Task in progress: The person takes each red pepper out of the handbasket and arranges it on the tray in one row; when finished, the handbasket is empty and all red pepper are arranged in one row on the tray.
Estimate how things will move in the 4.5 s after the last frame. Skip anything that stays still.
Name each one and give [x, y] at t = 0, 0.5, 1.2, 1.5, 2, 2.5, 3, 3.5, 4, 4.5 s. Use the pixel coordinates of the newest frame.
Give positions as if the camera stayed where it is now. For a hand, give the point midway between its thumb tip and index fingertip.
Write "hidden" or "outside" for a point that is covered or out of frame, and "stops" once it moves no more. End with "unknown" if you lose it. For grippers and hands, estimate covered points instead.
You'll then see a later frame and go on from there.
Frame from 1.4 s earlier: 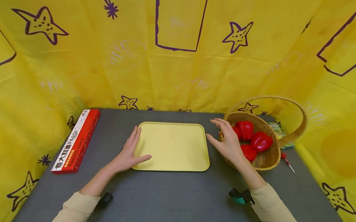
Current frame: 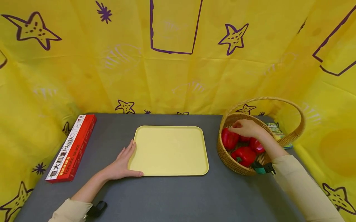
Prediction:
right hand: [231, 129] [229, 132] [226, 134] [225, 134] [225, 136] [230, 134] [232, 134] [233, 133] [235, 135] [235, 139]

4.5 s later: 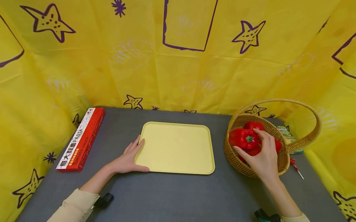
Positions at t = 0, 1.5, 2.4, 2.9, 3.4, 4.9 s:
red bell pepper: [243, 139] [201, 145] [184, 145] [174, 143] [166, 141] [150, 136]
right hand: [245, 140] [200, 146] [181, 146] [170, 144] [162, 141] [147, 135]

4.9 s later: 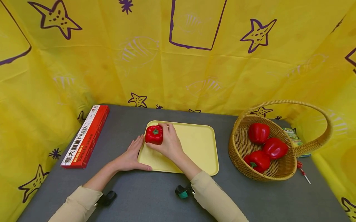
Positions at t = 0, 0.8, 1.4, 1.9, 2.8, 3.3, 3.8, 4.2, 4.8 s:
right hand: [151, 134] [152, 135] [151, 136] [151, 136] [159, 134] [174, 137] [190, 140] [205, 141] [228, 143]

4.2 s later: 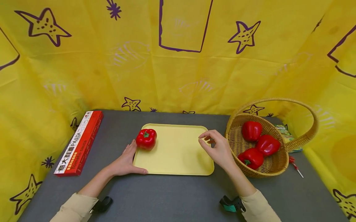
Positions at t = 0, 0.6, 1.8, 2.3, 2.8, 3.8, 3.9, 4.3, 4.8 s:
red bell pepper: [251, 158] [251, 158] [251, 158] [249, 158] [247, 155] [245, 154] [245, 154] [246, 152] [245, 145]
right hand: [198, 141] [220, 142] [240, 153] [245, 160] [243, 154] [242, 156] [243, 156] [244, 152] [246, 145]

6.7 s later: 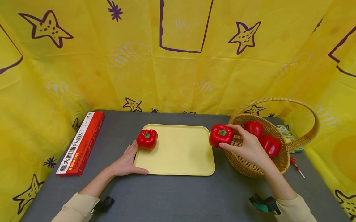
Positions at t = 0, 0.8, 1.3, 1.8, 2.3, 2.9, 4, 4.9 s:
red bell pepper: [221, 136] [205, 141] [198, 143] [191, 143] [184, 144] [176, 143] [169, 141] [166, 140]
right hand: [223, 136] [206, 141] [198, 144] [191, 145] [183, 145] [176, 144] [169, 141] [166, 140]

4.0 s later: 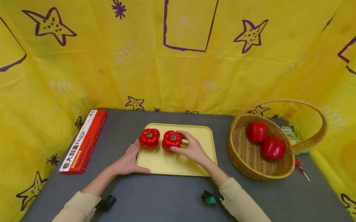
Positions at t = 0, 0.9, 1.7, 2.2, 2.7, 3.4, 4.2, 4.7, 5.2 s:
right hand: [172, 141] [169, 139] [172, 139] [183, 139] [199, 137] [224, 136] [243, 130] [250, 122] [256, 120]

